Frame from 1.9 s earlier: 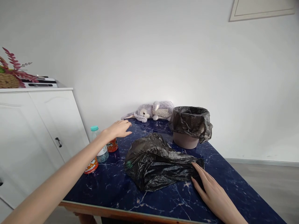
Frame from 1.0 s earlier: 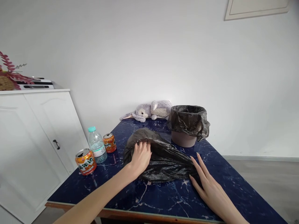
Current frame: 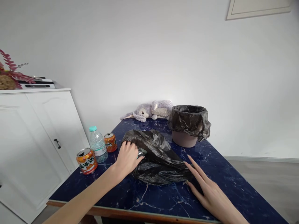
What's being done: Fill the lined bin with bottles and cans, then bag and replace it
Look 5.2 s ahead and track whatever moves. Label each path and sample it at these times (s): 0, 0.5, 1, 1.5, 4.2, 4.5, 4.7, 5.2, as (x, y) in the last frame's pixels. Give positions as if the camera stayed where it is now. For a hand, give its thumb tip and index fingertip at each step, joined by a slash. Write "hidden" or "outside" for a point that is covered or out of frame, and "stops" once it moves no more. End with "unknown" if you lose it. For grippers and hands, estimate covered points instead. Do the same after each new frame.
black plastic trash bag: (156, 158) (162, 166) (163, 166) (162, 183) (196, 187) (176, 184) (172, 183) (167, 182)
clear water bottle with teal cap: (141, 152) (152, 156) hidden hidden (98, 156) stops
left hand: (143, 157)/(135, 153) (153, 152)/(141, 155) unknown
right hand: (190, 181)/(185, 162) (191, 181)/(186, 162) (191, 181)/(187, 162) (201, 179)/(197, 161) (258, 174)/(253, 163) unknown

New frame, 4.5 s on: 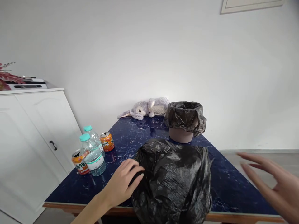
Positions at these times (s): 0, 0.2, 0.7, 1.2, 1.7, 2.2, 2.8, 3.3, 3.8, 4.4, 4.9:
black plastic trash bag: (172, 179) (168, 179) (164, 178) (162, 176) (168, 165) (162, 172) (155, 165) (170, 171) (168, 182) (171, 173) (172, 172)
left hand: (141, 175)/(145, 172) (148, 163)/(152, 153) (142, 162)/(139, 154) (144, 166)/(146, 154) (138, 178)/(138, 171) (149, 164)/(155, 154) (130, 174)/(136, 163) (137, 203)/(141, 185) (135, 178)/(152, 183) (164, 191)/(172, 174) (153, 194)/(159, 179)

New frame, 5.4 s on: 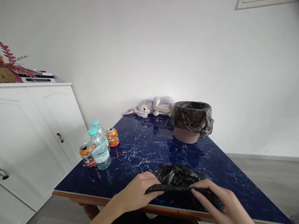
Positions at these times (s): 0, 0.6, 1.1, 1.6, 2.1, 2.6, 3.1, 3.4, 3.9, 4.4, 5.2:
black plastic trash bag: (181, 184) (190, 185) (183, 178) (178, 178) (176, 176) (193, 165) (207, 158) stops
left hand: (163, 192)/(165, 191) (179, 182)/(187, 174) (181, 190)/(192, 174) (171, 185)/(179, 171) (159, 175)/(164, 161) (157, 173)/(161, 161) (157, 174)/(161, 164) (157, 175)/(162, 166) (157, 175)/(163, 167) (145, 178)/(149, 161) (140, 173)/(143, 161)
right hand: (195, 190)/(193, 189) (197, 174)/(196, 169) (173, 194)/(172, 171) (174, 192)/(177, 169) (176, 194)/(175, 170) (181, 187)/(177, 171) (201, 168)/(199, 159) (194, 169)/(193, 156) (179, 182)/(171, 171) (171, 179)/(175, 190) (173, 178)/(173, 185)

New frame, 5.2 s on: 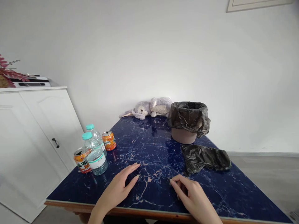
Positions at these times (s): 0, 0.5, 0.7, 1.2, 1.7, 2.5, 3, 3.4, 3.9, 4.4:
left hand: (137, 177)/(140, 164) (137, 177)/(140, 164) (137, 177)/(140, 164) (137, 177)/(140, 164) (137, 178)/(140, 165) (137, 178)/(140, 165) (137, 178)/(140, 165) (137, 178)/(140, 165) (137, 178)/(140, 165) (126, 167)/(129, 162)

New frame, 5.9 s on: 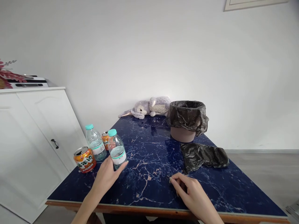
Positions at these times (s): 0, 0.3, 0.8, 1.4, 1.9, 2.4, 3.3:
clear water bottle with teal cap: (117, 151) (132, 147) (142, 140) (134, 132) (132, 133) (129, 132) (126, 131)
small bin with black liner: (186, 121) (186, 121) (186, 121) (186, 121) (183, 122) (161, 129) (156, 134)
left hand: (126, 161)/(121, 155) (139, 159)/(134, 154) (148, 152)/(143, 146) (140, 143)/(135, 139) (138, 143)/(132, 140) (135, 141)/(129, 137) (134, 141)/(126, 133)
right hand: (171, 179)/(170, 187) (170, 179)/(171, 187) (170, 180)/(171, 188) (172, 130)/(168, 126) (178, 111)/(181, 111) (165, 119)/(167, 119) (175, 125)/(175, 124)

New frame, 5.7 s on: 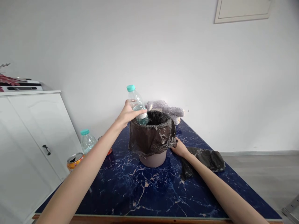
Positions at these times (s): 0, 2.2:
clear water bottle with teal cap: (137, 106) (149, 123)
clear water bottle with teal cap: (88, 142) (140, 106)
left hand: (146, 111)/(136, 101) (135, 98)/(134, 80)

